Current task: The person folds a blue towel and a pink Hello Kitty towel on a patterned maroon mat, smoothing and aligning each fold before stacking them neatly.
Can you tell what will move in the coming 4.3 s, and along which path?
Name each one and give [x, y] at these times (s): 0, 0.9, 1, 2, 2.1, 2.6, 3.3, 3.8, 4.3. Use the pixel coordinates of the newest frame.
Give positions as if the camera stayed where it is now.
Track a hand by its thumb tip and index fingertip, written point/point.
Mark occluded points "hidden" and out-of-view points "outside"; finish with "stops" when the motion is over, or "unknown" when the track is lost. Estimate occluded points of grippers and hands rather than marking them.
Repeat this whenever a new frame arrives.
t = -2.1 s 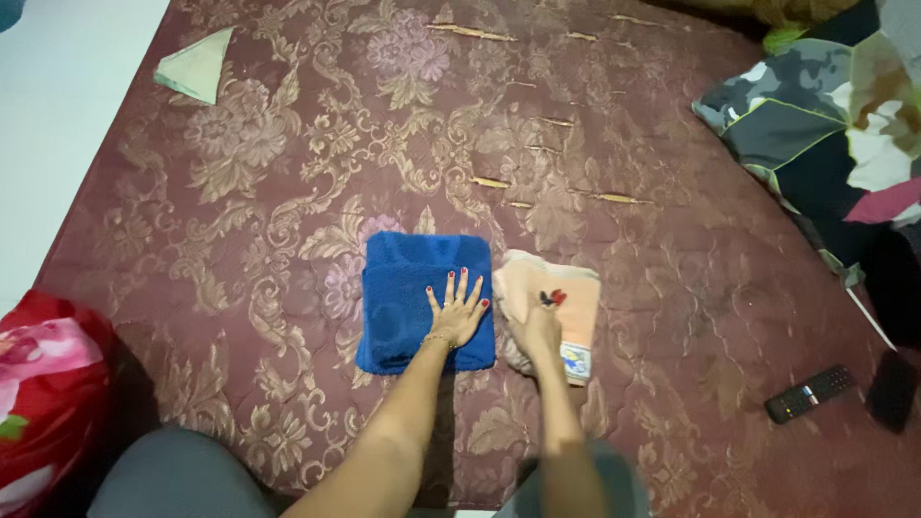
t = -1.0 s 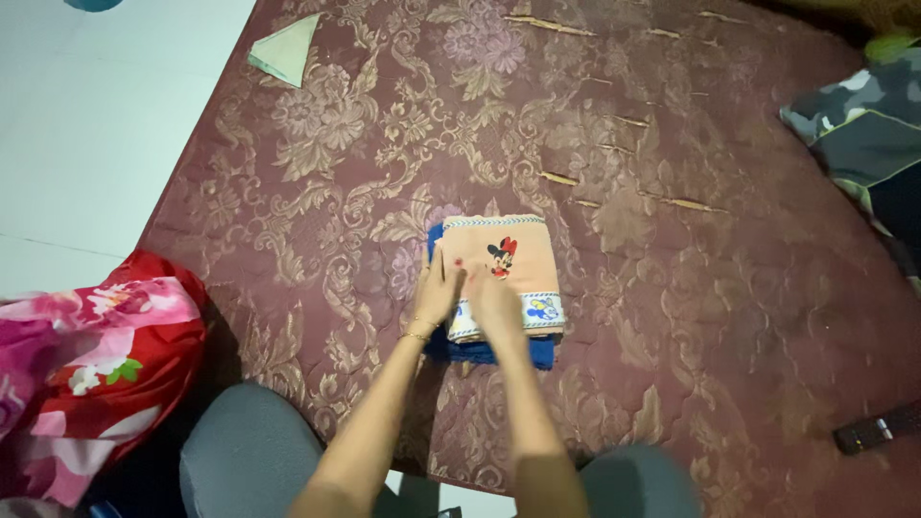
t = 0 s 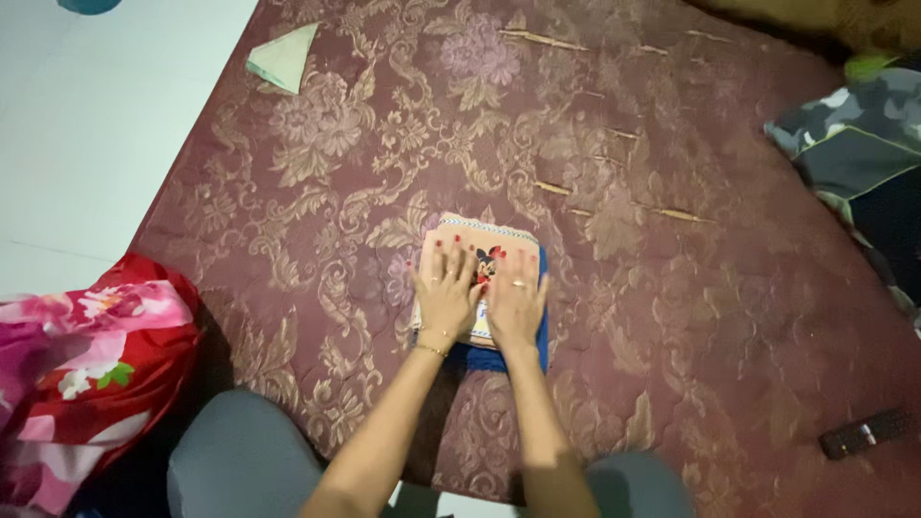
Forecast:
folded blue towel: [482, 308] [482, 308] [482, 308] [536, 314] [562, 314] [697, 326] [701, 319] [711, 318] [741, 313]
peach Minnie Mouse towel: [481, 279] [480, 281] [480, 281] [532, 281] [559, 279] [700, 297] [707, 294] [725, 296] [762, 290]
left hand: [475, 280]/[463, 243] [473, 286]/[451, 251] [474, 284]/[431, 247] [516, 281]/[476, 251] [539, 283]/[501, 254] [659, 298]/[623, 256] [551, 350]/[522, 291] stops
right hand: [493, 282]/[504, 251] [483, 291]/[491, 258] [489, 292]/[503, 258] [554, 295]/[597, 264] [584, 295]/[629, 265] [728, 312]/[809, 284] [610, 323]/[628, 289] [645, 326]/[644, 301] [681, 309]/[681, 288]

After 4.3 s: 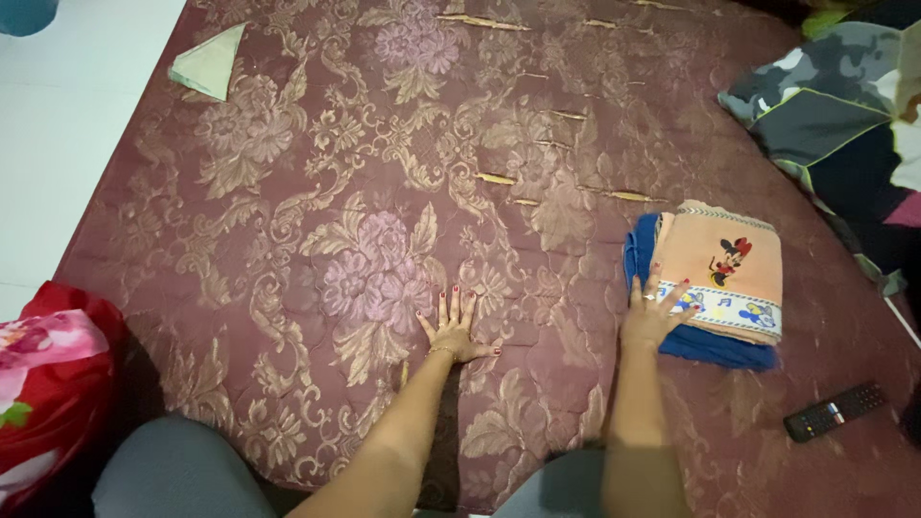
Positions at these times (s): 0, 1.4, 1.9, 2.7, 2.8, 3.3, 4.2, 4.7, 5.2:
left hand: [500, 358]/[470, 294] [393, 419]/[370, 352] [393, 415]/[375, 349] [346, 393]/[333, 336] [322, 382]/[299, 328] [312, 376]/[321, 344] [330, 409]/[317, 357] [92, 334]/[66, 308] outside
right hand: [639, 299]/[638, 277] [477, 349]/[504, 327] [402, 419]/[436, 355] [386, 454]/[408, 370] [386, 455]/[408, 371] [381, 436]/[410, 365] [335, 439]/[362, 354] stops

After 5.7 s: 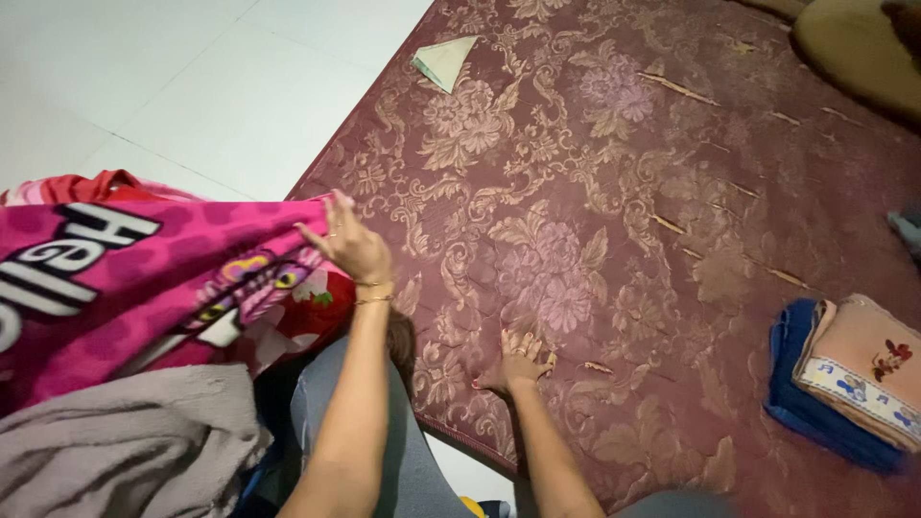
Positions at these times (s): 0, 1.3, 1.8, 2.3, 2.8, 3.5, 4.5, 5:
pink Hello Kitty towel: [151, 288] [264, 311] [272, 313] [359, 311] [394, 320] [484, 317] [566, 329] [574, 337]
left hand: [343, 213]/[336, 186] [438, 299]/[426, 269] [401, 304]/[398, 298] [504, 303]/[506, 302] [495, 281]/[476, 250] [484, 293]/[459, 261] [509, 344]/[508, 327] [498, 300]/[495, 291]
right hand: [472, 388]/[506, 327] [472, 392]/[504, 332] [471, 392]/[503, 333] [491, 360]/[543, 328] [499, 333]/[539, 300] [596, 323]/[601, 312] [588, 338]/[598, 332] [679, 346]/[671, 338]

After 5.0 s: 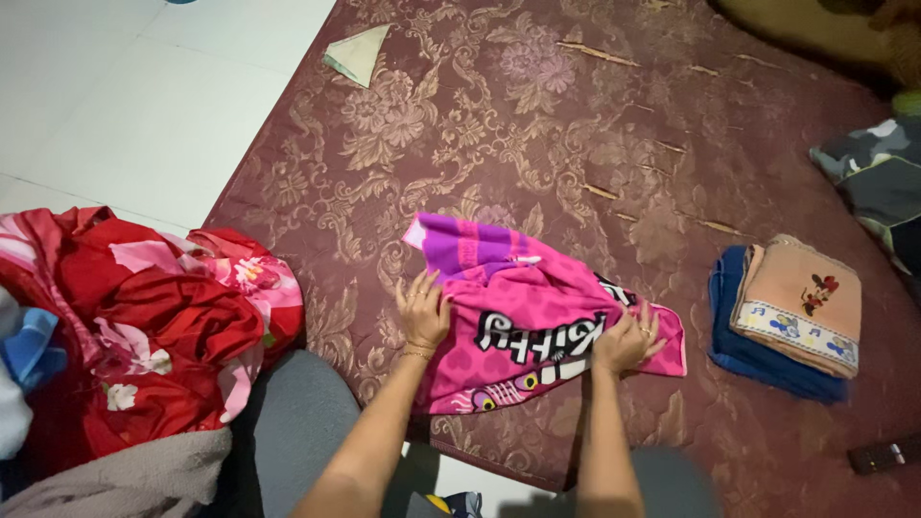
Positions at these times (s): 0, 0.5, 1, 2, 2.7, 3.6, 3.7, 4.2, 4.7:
pink Hello Kitty towel: [527, 317] [524, 314] [518, 315] [517, 321] [519, 330] [525, 330] [523, 331] [523, 333] [534, 241]
left hand: [447, 291]/[443, 282] [506, 335]/[483, 277] [492, 346]/[470, 298] [476, 339]/[468, 310] [465, 345]/[467, 316] [492, 358]/[466, 306] [489, 368]/[475, 309] [455, 304]/[468, 293] [464, 173]/[473, 157]
right hand: [629, 308]/[621, 300] [541, 292]/[588, 257] [533, 324]/[564, 297] [537, 322]/[556, 299] [552, 312]/[565, 308] [561, 325]/[582, 316] [563, 324]/[580, 311] [584, 323]/[594, 336] [644, 208]/[652, 212]

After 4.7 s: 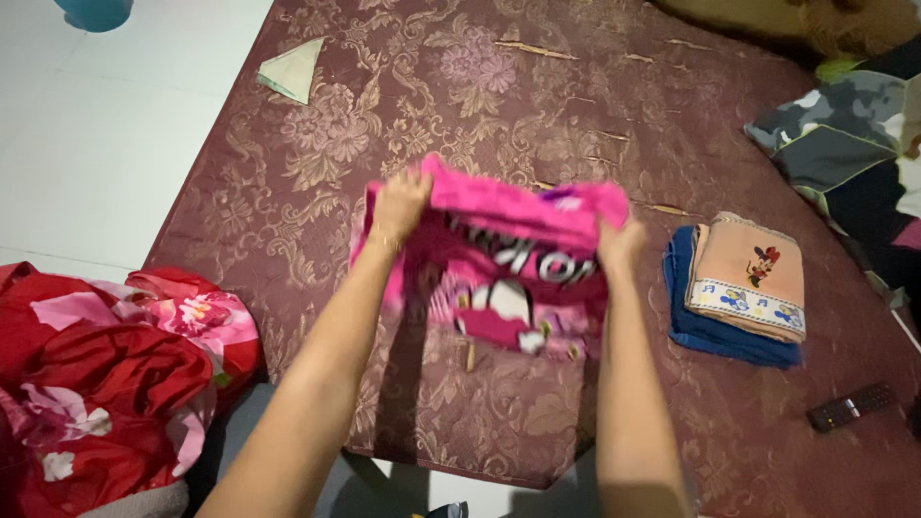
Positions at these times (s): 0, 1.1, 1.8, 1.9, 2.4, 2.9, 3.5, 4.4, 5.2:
pink Hello Kitty towel: [497, 252] [480, 198] [480, 199] [483, 206] [483, 208] [490, 218] [485, 236] [491, 230] [500, 243]
left hand: [417, 191]/[425, 175] [438, 357]/[408, 301] [438, 358]/[408, 301] [438, 357]/[408, 301] [438, 358]/[408, 303] [437, 355]/[409, 300] [427, 315]/[400, 287] [457, 328]/[441, 290] [454, 332]/[441, 298]
right hand: [598, 211]/[606, 214] [522, 300]/[552, 265] [552, 291]/[548, 281] [573, 312]/[575, 307] [573, 275]/[609, 261] [552, 341]/[550, 342] [481, 353]/[509, 295] [592, 340]/[600, 310] [594, 356]/[598, 362]

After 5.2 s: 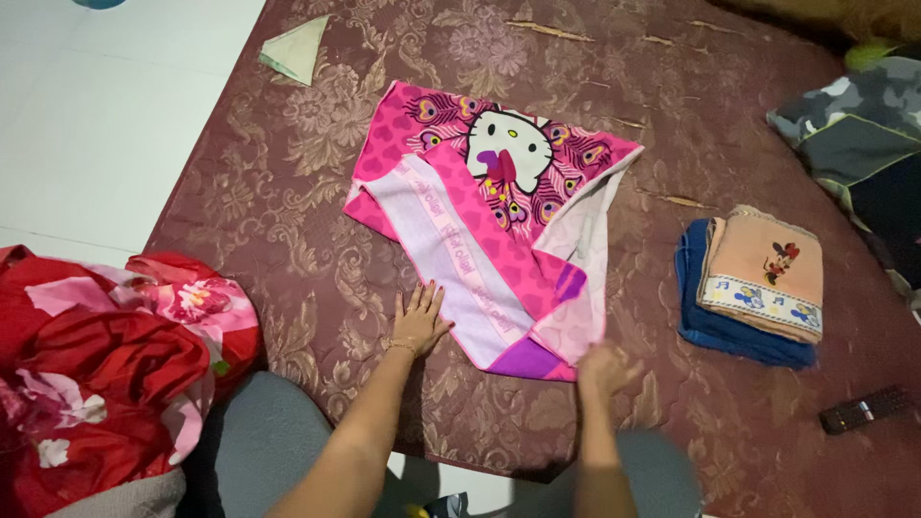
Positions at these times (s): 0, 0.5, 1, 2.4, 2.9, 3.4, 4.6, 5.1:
pink Hello Kitty towel: [501, 233] [506, 232] [504, 226] [510, 229] [508, 227] [480, 254] [482, 268] [478, 267]
left hand: [452, 323]/[440, 288] [461, 348]/[453, 311] [459, 337]/[446, 289] [425, 258]/[436, 233] [418, 258]/[426, 243] [382, 333]/[365, 323] [425, 317]/[406, 280] [423, 286]/[399, 255]
right hand: [594, 350]/[598, 355] [589, 310]/[619, 295] [561, 373]/[566, 361] [586, 329]/[558, 300] [571, 327]/[560, 309] [594, 400]/[588, 400] [447, 388]/[441, 357] [457, 425]/[449, 431]

